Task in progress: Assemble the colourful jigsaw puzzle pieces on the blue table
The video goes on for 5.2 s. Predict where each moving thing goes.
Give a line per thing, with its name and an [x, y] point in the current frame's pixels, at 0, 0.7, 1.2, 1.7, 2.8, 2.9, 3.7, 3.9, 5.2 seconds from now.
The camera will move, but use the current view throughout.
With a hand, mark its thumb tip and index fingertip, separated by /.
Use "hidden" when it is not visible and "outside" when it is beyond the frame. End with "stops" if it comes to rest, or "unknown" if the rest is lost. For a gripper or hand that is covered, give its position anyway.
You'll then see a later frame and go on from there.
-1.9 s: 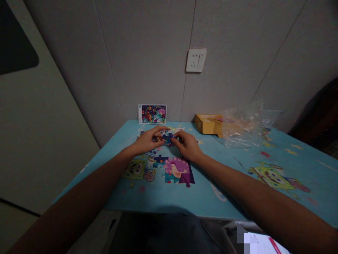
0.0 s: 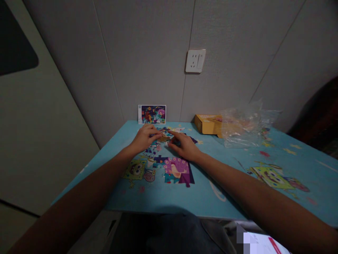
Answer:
teal patterned puzzle piece: hidden hidden hidden hidden hidden hidden [166, 142] [166, 140] [173, 137]
left hand: [161, 135]/[162, 135] [157, 130]/[157, 132] [162, 136]/[164, 138] [164, 138]/[166, 136] [156, 136]/[155, 134] [157, 142]/[154, 136] [166, 141]/[166, 140] [164, 142]/[167, 136] [162, 139]/[164, 135]
right hand: [170, 144]/[168, 133] [180, 138]/[179, 140] [172, 143]/[169, 134] [171, 142]/[171, 143] [179, 138]/[179, 139] [179, 139]/[180, 139] [168, 146]/[170, 147] [171, 142]/[174, 145] [178, 136]/[178, 140]

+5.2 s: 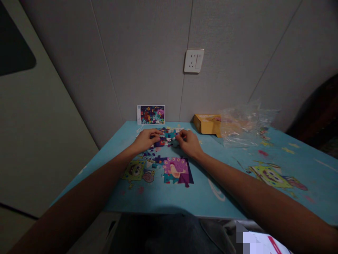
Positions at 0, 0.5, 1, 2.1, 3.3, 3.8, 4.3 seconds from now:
magenta and purple puzzle piece: [160, 142] [163, 143] [166, 144] [174, 137] hidden hidden hidden
left hand: [161, 139]/[163, 136] [163, 140]/[163, 136] [164, 141]/[164, 135] [150, 127]/[149, 124] [150, 128]/[149, 126] [149, 128]/[149, 126] [147, 129]/[147, 127]
right hand: [177, 136]/[178, 140] [172, 143]/[172, 136] [171, 142]/[168, 141] [173, 140]/[172, 135] unknown

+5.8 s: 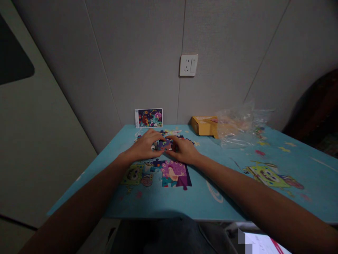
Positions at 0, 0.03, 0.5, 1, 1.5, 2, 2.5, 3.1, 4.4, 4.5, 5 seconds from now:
white and teal puzzle piece: hidden hidden hidden hidden hidden hidden hidden hidden [152, 145] [152, 145] [158, 146]
left hand: [162, 150]/[167, 142] [162, 150]/[167, 141] [162, 150]/[164, 140] [163, 150]/[164, 140] [163, 150]/[164, 140] [159, 147]/[160, 137] [160, 148]/[161, 137] [161, 149]/[163, 138] [154, 150]/[154, 143] [154, 150]/[154, 144] [157, 151]/[157, 145]
right hand: [167, 151]/[166, 138] [167, 151]/[166, 138] [167, 152]/[169, 141] [166, 153]/[169, 142] [166, 153]/[169, 141] [175, 135]/[174, 146] [175, 136]/[173, 149] [174, 138]/[174, 146] [178, 139]/[180, 137] [176, 140]/[177, 139] [169, 147]/[168, 142]

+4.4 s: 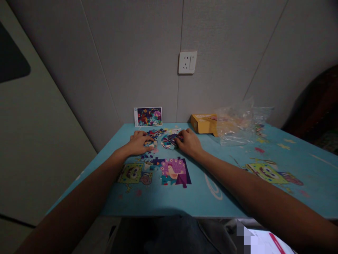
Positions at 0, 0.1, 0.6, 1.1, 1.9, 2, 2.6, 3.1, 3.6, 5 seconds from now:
white and teal puzzle piece: [151, 143] [152, 143] [158, 145] [163, 144] [163, 143] [164, 143] [164, 140] [169, 140] [167, 142] hidden
navy and violet puzzle piece: hidden hidden hidden hidden hidden hidden hidden hidden [145, 138] [162, 141]
left hand: [153, 148]/[154, 141] [153, 148]/[154, 142] [157, 149]/[157, 143] [163, 150]/[164, 137] [162, 148]/[162, 137] [162, 148]/[162, 137] [162, 145]/[162, 135] [144, 135]/[140, 134] [149, 142]/[145, 136] [164, 148]/[165, 137]
right hand: [177, 138]/[179, 136] [175, 138]/[177, 137] [169, 145]/[168, 140] [166, 150]/[165, 139] [164, 149]/[165, 139] [164, 149]/[165, 139] [165, 146]/[166, 137] [171, 140]/[175, 137] [169, 140]/[173, 137] [166, 148]/[165, 138]

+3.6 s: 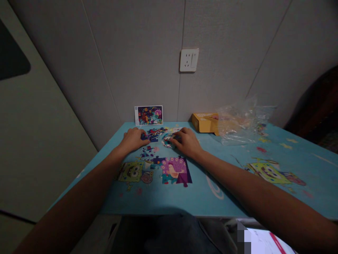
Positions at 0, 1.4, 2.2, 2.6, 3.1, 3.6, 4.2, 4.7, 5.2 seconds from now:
navy and violet puzzle piece: [145, 137] [163, 140] [163, 140] [163, 140] [163, 140] [165, 140] [172, 137] hidden hidden
purple puzzle piece with orange figure: hidden hidden hidden hidden hidden hidden hidden [144, 138] [165, 142]
left hand: [149, 141]/[145, 135] [165, 147]/[165, 135] [165, 146]/[166, 135] [165, 147]/[167, 136] [164, 146]/[167, 136] [165, 145]/[167, 136] [143, 130]/[142, 128] [149, 142]/[146, 138] [168, 151]/[171, 137]
right hand: [170, 139]/[173, 135] [167, 147]/[165, 137] [167, 147]/[166, 136] [166, 148]/[166, 137] [166, 147]/[166, 138] [166, 146]/[167, 138] [172, 139]/[176, 134] [170, 141]/[172, 135] [166, 145]/[166, 147]

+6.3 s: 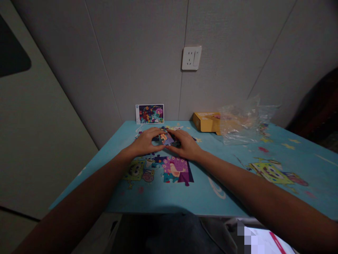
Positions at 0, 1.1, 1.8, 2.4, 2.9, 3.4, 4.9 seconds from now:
purple puzzle piece with orange figure: [166, 138] [167, 138] [165, 141] [166, 140] [172, 135] hidden hidden
left hand: [164, 146]/[167, 134] [165, 145]/[168, 135] [164, 144]/[162, 141] [165, 143]/[162, 141] [146, 133]/[143, 132] [148, 143]/[145, 138] [144, 128]/[141, 132]
right hand: [167, 148]/[166, 131] [169, 146]/[167, 132] [172, 145]/[166, 132] [168, 146]/[167, 131] [175, 138]/[175, 130] [174, 140]/[172, 135] [172, 139]/[171, 137]

